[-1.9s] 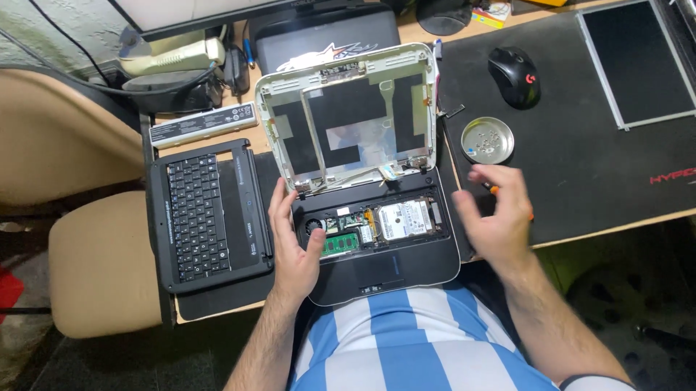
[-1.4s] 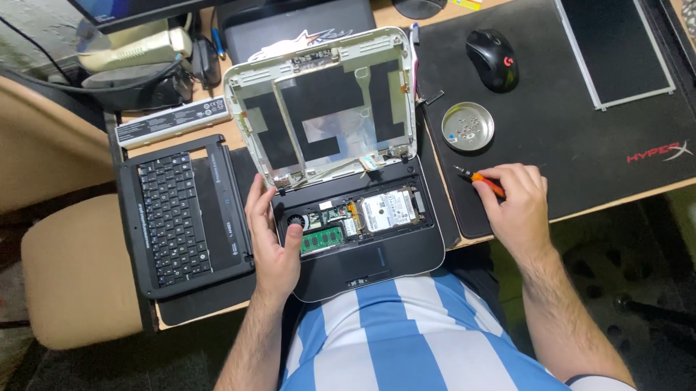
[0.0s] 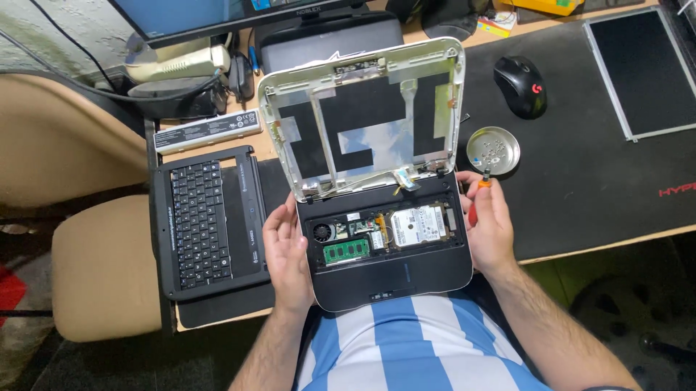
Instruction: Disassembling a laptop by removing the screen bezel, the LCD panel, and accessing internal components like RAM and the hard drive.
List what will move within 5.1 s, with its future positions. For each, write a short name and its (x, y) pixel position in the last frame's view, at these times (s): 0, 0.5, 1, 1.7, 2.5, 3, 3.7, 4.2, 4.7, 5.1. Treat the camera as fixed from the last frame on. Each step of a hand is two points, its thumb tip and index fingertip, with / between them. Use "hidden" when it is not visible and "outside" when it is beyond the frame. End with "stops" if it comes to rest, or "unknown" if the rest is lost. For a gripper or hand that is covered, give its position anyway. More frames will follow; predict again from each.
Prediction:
open netbook chassis with white lid: (377, 193) (381, 193) (381, 191) (384, 189) (383, 190) (381, 194) (387, 192) (383, 194) (371, 194) (361, 191)
orange-red screwdriver: (481, 193) (486, 196) (483, 195) (488, 196) (487, 195) (488, 196) (487, 197) (487, 194) (484, 195) (454, 193)
left hand: (303, 236)/(283, 208) (298, 230)/(291, 196) (307, 231)/(289, 195) (296, 228)/(291, 195) (312, 245)/(288, 195) (314, 240)/(289, 196) (312, 255)/(292, 195) (311, 262)/(283, 195) (306, 260)/(282, 197) (303, 256)/(277, 202)
right hand: (488, 185)/(473, 194) (495, 185)/(481, 194) (492, 186)/(475, 194) (497, 188)/(478, 192) (497, 190)/(478, 195) (498, 189)/(479, 193) (496, 192)/(479, 195) (499, 188)/(479, 193) (495, 190)/(473, 193) (452, 197)/(442, 200)

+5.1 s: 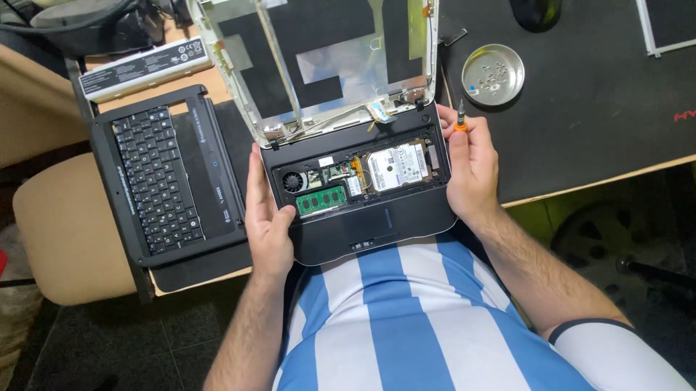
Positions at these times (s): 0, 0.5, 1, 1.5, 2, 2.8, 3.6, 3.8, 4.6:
orange-red screwdriver: (461, 126) (471, 126) (451, 144) hidden hidden hidden hidden hidden hidden
left hand: (290, 211)/(251, 152) (324, 210)/(276, 143) (359, 211)/(335, 172) (377, 215)/(358, 179) stops
right hand: (459, 131)/(446, 136) (465, 128)/(459, 138) (448, 146)/(434, 130) (387, 171)/(381, 165) (383, 167)/(380, 164) (383, 170)/(380, 166) (380, 159)/(377, 153) (379, 159)/(376, 153) (382, 153)/(381, 146)

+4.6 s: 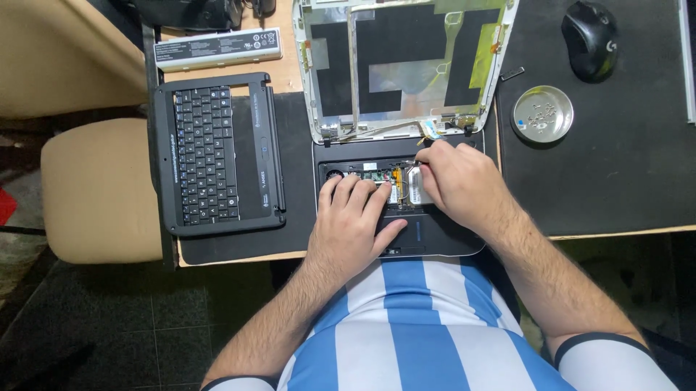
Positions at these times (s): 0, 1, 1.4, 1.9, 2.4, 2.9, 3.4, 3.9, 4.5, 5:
orange-red screwdriver: hidden hidden hidden hidden hidden (518, 164) (491, 147) stops
hard drive with white label: (418, 186) (418, 186) (418, 186) (418, 186) (418, 186) (418, 186) (418, 186) (442, 185) (444, 185) (467, 188)
right hand: (420, 167)/(419, 159) (406, 178)/(404, 166) (405, 178)/(403, 167) (393, 177)/(402, 168) (396, 179)/(397, 170) (509, 167)/(511, 136) (455, 189)/(480, 186) (466, 174)/(472, 188) (443, 189)/(465, 148) (485, 174)/(492, 141)

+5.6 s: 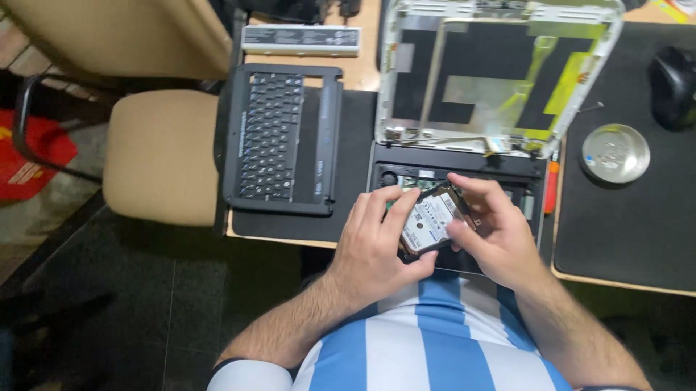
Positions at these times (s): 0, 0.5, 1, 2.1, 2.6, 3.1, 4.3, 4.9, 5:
orange-red screwdriver: (552, 182) (552, 182) (552, 182) (552, 182) (552, 182) (552, 182) (572, 192) (510, 203) (484, 200)
hard drive with white label: (432, 220) (295, 157) (294, 161) (296, 154) (296, 154) (296, 161) stops
left hand: (430, 250)/(417, 191) (315, 173)/(266, 146) (317, 175)/(268, 147) (345, 190)/(315, 156) (347, 189)/(315, 162) (362, 208)/(333, 186) (383, 196)/(391, 185) (386, 194)/(402, 180) (385, 195)/(403, 180)
right hand: (447, 224)/(451, 177) (471, 245)/(456, 239) (470, 243)/(456, 242) (467, 239)/(455, 240) (466, 238)/(452, 240) (545, 205)/(558, 190) (584, 210)/(586, 192) (495, 201)/(522, 189) (461, 204)/(489, 181)

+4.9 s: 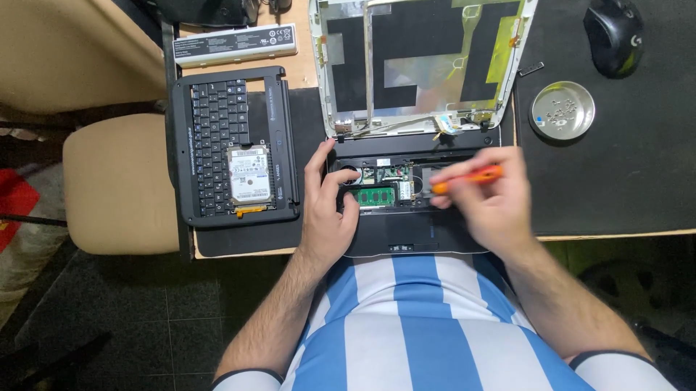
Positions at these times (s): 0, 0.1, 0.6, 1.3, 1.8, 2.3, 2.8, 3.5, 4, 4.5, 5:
orange-red screwdriver: (461, 181) (438, 183) (424, 194) (424, 198) (434, 192) (448, 185) (447, 186) (469, 173) (450, 178) (444, 184) (425, 204)
green RAM module: (373, 197) (373, 197) (373, 197) (373, 197) (382, 198) (343, 176) (260, 178) stops
left hand: (345, 192)/(357, 176) (345, 193)/(358, 176) (344, 194)/(357, 176) (356, 193)/(361, 187) (370, 192)/(367, 192) (324, 173)/(326, 183) (251, 182)/(247, 186) (270, 181)/(263, 192) (399, 199)/(393, 194) (406, 208)/(404, 205) (406, 210)/(402, 206)
right hand: (448, 182)/(473, 166) (419, 190)/(440, 163) (410, 199)/(420, 179) (411, 198)/(420, 184) (418, 197)/(432, 177) (429, 187)/(448, 167) (429, 189)/(446, 169) (452, 171)/(485, 139) (429, 183)/(447, 154) (425, 188)/(436, 162) (427, 207)/(419, 194)

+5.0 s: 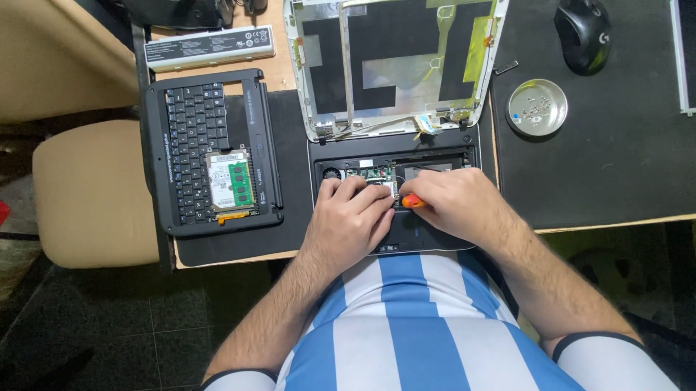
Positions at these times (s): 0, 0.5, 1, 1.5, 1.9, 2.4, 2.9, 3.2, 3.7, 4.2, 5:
orange-red screwdriver: (411, 202) (399, 205) (393, 203) (392, 201) (413, 186) (437, 184) (422, 193) (422, 194) (409, 201) (415, 194) (418, 194)
right hand: (413, 205)/(404, 192) (411, 207)/(404, 193) (407, 207)/(400, 192) (403, 209)/(396, 190) (415, 197)/(412, 185) (424, 184)/(416, 176) (408, 197)/(411, 182) (406, 198)/(407, 174) (406, 209)/(407, 191) (419, 192)/(412, 184) (413, 197)/(414, 179)

